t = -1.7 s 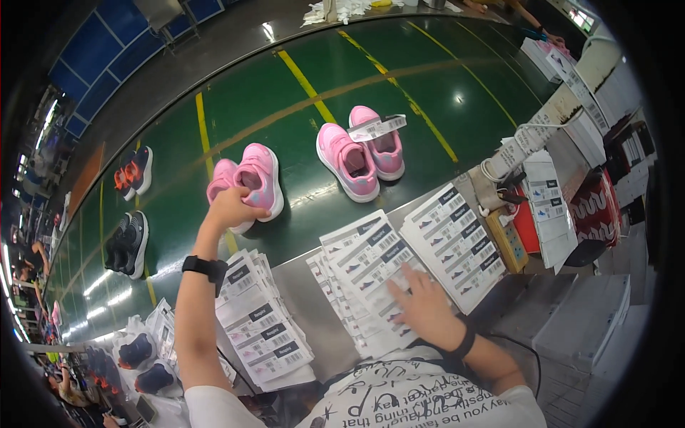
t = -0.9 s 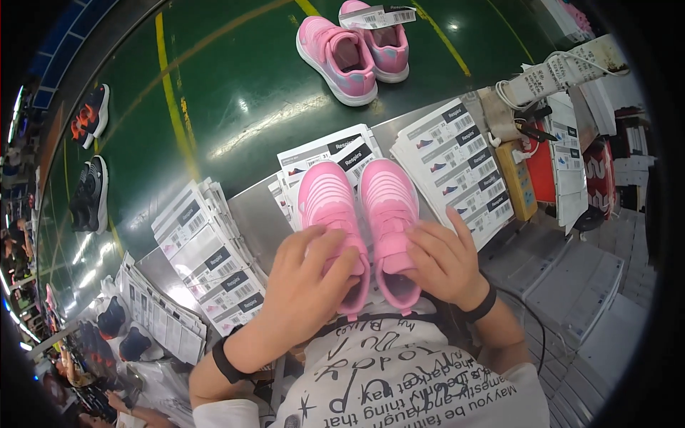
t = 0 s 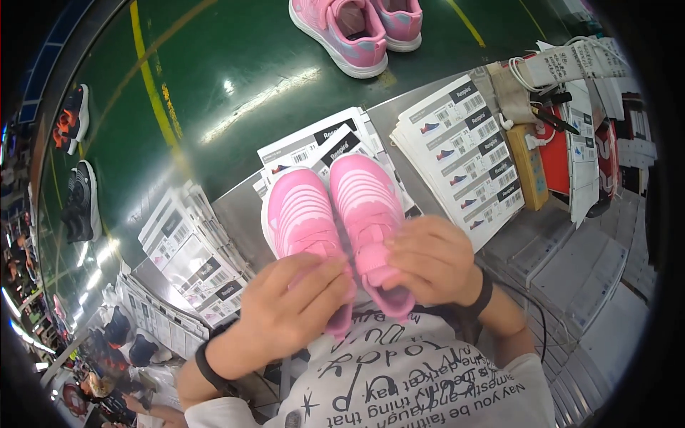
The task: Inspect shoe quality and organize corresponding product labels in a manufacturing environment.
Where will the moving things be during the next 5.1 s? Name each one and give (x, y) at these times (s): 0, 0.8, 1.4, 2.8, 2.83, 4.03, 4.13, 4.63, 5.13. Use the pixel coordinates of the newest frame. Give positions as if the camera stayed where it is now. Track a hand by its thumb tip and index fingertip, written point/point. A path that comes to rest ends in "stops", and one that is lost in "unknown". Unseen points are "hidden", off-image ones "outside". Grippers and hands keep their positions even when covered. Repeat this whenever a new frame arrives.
pink sneaker: (306, 235) (222, 269) (207, 119) (285, 45) stops
pink sneaker: (370, 230) (374, 226) (210, 70) (310, 7) stops
navy and orange sneaker: (118, 326) (118, 326) (118, 326) (118, 326) (118, 326) (126, 320) (118, 308) (232, 205) (340, 241)
navy and orange sneaker: (143, 351) (143, 351) (143, 351) (143, 351) (143, 351) (148, 336) (138, 327) (339, 241) (396, 222)
barcode shoe label: hidden hidden hidden (214, 278) (212, 273) outside stops
left hand: (329, 292)/(344, 268) (207, 308)/(152, 234) (180, 158)/(172, 133) (162, 352)/(155, 353) (164, 346)/(154, 343) (126, 343)/(124, 341) (116, 341)/(112, 340) (242, 307)/(216, 298) (360, 281)/(342, 264)
right hand: (393, 271)/(393, 255) (400, 250)/(401, 180) (258, 76)/(249, 54) (207, 330)/(192, 277) (201, 305)/(192, 264) (313, 89)/(304, 58) (331, 97)/(327, 65) (338, 389)/(367, 283) (405, 264)/(410, 245)

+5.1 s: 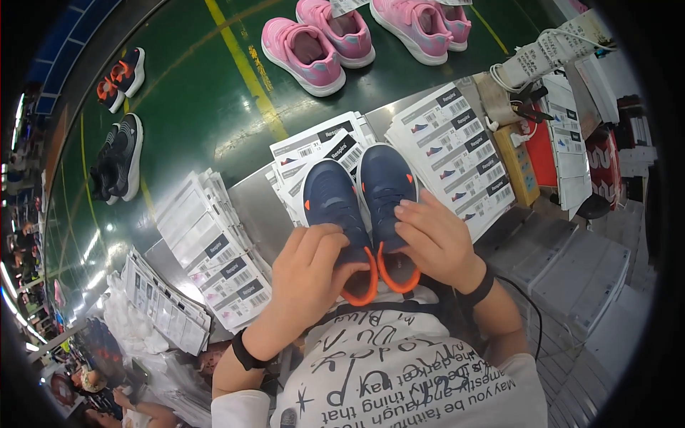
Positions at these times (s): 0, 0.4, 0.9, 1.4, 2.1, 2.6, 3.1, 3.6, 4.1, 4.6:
navy and orange sneaker: (337, 223) (346, 233) (337, 222) (302, 253) (185, 300) (172, 291) (164, 258) (169, 285) (175, 280) (179, 286)
navy and orange sneaker: (391, 214) (401, 224) (385, 218) (377, 232) (258, 252) (208, 263) stops
sheet of shoe labels: (326, 155) (326, 155) (326, 155) (326, 155) (326, 155) (359, 206) (365, 238) (464, 146) stops
bundle of shoe label sheets: hidden hidden hidden hidden hidden (306, 144) (306, 144) (306, 144) (339, 219) (337, 226)
left hand: (354, 260)/(337, 237) (341, 197)/(334, 191) (342, 255)/(349, 242) (290, 281)/(298, 211) (187, 343)/(156, 316) (173, 325)/(145, 282) (270, 265)/(299, 181) (168, 307)/(165, 307) (197, 314)/(177, 294) (183, 330)/(157, 320)
right hand: (397, 248)/(400, 225) (381, 178)/(385, 181) (389, 242)/(390, 232) (411, 250)/(399, 190) (275, 294)/(256, 251) (400, 230)/(419, 202) (444, 272)/(456, 262) (413, 187)/(417, 157) (349, 179)/(337, 131) (366, 195)/(364, 170)

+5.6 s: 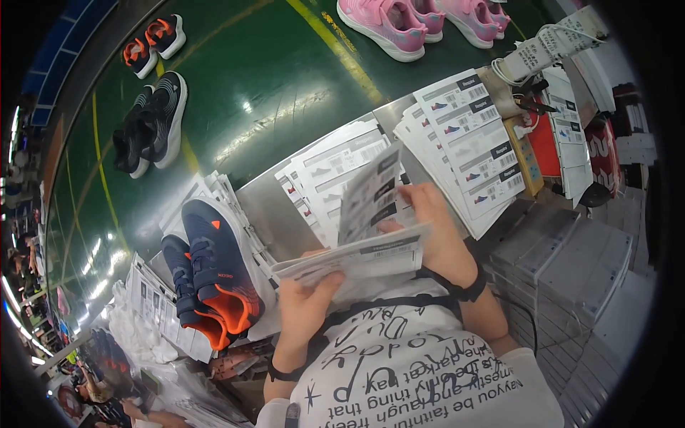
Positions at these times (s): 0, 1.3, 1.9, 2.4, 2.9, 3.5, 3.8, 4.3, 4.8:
navy and orange sneaker: (190, 291) (190, 291) (190, 291) (190, 291) (181, 269) (454, 148) (501, 154) (565, 149) (617, 124)
navy and orange sneaker: (223, 264) (223, 264) (223, 264) (223, 264) (232, 252) (494, 202) (532, 212) (578, 214) (625, 175)
barcode shoe label: hidden hidden (466, 209) (466, 169) (263, 291) (472, 251) (492, 264) hidden hidden
bundle of shoe label sheets: (359, 241) (391, 220) (411, 182) (401, 198) stops
left hand: (339, 274)/(333, 254) (379, 191)/(371, 152) (375, 171)/(364, 145) (266, 357)/(223, 324) (270, 345)/(238, 320) (411, 322)/(421, 272) (441, 314)/(460, 266) (536, 113)/(572, 176) (606, 194)/(603, 159)
right hand: (388, 227)/(404, 191) (398, 178)/(393, 160) (482, 179)/(483, 199) (434, 190)/(430, 182) (254, 315)/(249, 237) (501, 288)/(564, 218) (548, 267)/(602, 229) (582, 302)/(583, 296) (576, 296)/(577, 291)

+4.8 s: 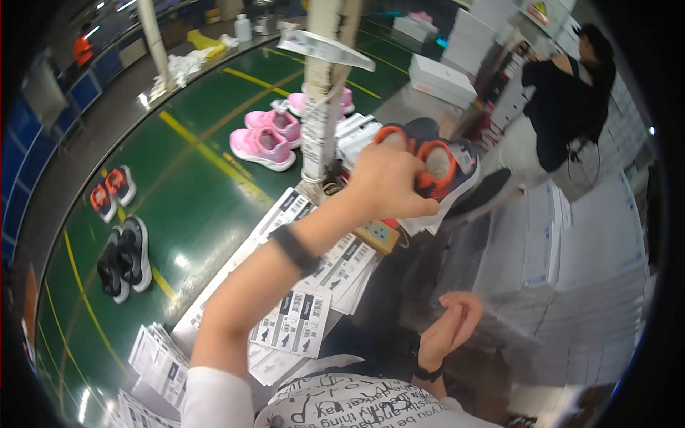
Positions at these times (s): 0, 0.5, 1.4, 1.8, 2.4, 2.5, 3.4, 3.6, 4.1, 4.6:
navy and orange sneaker: (402, 141) (376, 150) stops
navy and orange sneaker: (444, 171) (407, 174) stops
navy and orange sneaker: (103, 200) (103, 200) (103, 200) (108, 191) (181, 328) (194, 337) (171, 315) (177, 319) (200, 331) (146, 326)
navy and orange sneaker: (121, 185) (121, 185) (118, 189) (128, 173) (193, 306) (209, 317) (179, 300) (182, 302) (207, 313) (166, 292)
black sneaker: (112, 266) (112, 266) (92, 331) (91, 319) (96, 314) stops
black sneaker: (134, 254) (134, 254) (104, 316) (104, 309) (105, 302) stops
left hand: (428, 208)/(413, 180) (339, 265)/(339, 226) (123, 343)/(113, 342) (123, 327)/(113, 332) (226, 354)/(191, 317) (234, 360)/(206, 326) (185, 306)/(183, 304) (185, 302)/(186, 302) (220, 359)/(212, 321) (129, 344)/(121, 327)
right hand: (456, 306)/(457, 301) (414, 295)/(413, 292) (144, 200)/(132, 182) (128, 205)/(132, 190) (256, 369)/(248, 347) (265, 378)/(259, 364) (202, 287)/(207, 287) (203, 285)/(208, 286) (272, 330)/(237, 306) (231, 301)/(217, 277)

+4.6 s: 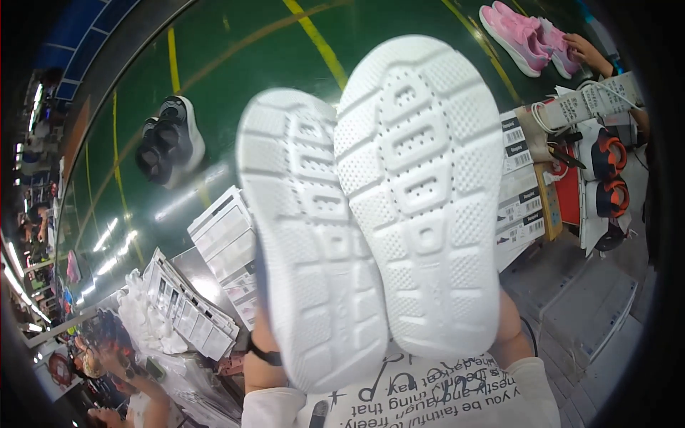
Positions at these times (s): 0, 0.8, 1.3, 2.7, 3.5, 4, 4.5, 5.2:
navy and orange sneaker: (310, 241) (382, 88) stops
navy and orange sneaker: (420, 198) (435, 75) stops
barcode shoe label: hidden hidden (402, 189) (407, 184) (403, 186) (513, 85) (496, 49) (496, 49)
bundle of shoe label sheets: (426, 227) (427, 228) (404, 281) (426, 311) (433, 305) (433, 295) (427, 292) (416, 298)
left hand: (225, 239)/(212, 196) (355, 241)/(353, 202) (381, 288)/(354, 236) (392, 325)/(402, 316) (399, 312)/(409, 303) (391, 311)/(405, 303) (383, 311)/(394, 297) (399, 325)/(403, 269)
right hand: (453, 230)/(431, 178) (453, 215)/(473, 193) (448, 313)/(467, 307) (372, 209)/(374, 196) (376, 200)/(382, 196) (518, 72)/(520, 84) (440, 174)/(446, 161) (407, 264)/(417, 229)

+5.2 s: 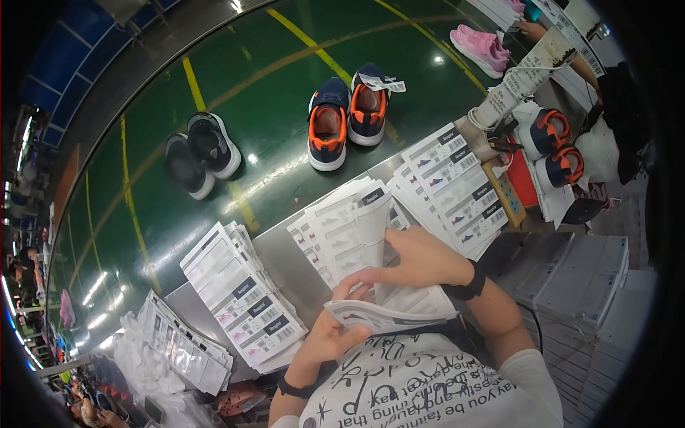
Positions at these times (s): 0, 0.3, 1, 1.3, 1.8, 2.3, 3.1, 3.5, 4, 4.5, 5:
black sneaker: (187, 166) (187, 166) (187, 166) (187, 166) (187, 166) (187, 166) (210, 164) (319, 257) (309, 255) (313, 243) (312, 236)
black sneaker: (214, 146) (214, 146) (214, 146) (214, 146) (214, 146) (214, 146) (234, 134) (365, 243) (366, 252) (357, 238) (355, 231)
bundle of shoe label sheets: (387, 305) (398, 317) (362, 271) (362, 283) (355, 286) (368, 258) (333, 205) stops
left hand: (373, 327)/(368, 279) (374, 351)/(376, 348) (336, 321)/(335, 307) (326, 321)/(324, 317) (330, 289)/(305, 266) (357, 291)/(347, 277) (264, 150)/(243, 145) (377, 338)/(369, 317) (342, 302)/(335, 278) (335, 266)/(326, 246) (327, 232)/(322, 233)
right hand: (370, 273)/(375, 242) (399, 250)/(392, 240) (402, 280)/(387, 228) (393, 297)/(387, 257) (405, 284)/(387, 252) (395, 239)/(387, 210) (398, 261)/(406, 212) (373, 305)/(374, 244) (392, 297)/(395, 272) (371, 227)/(372, 219) (354, 207)/(360, 208)

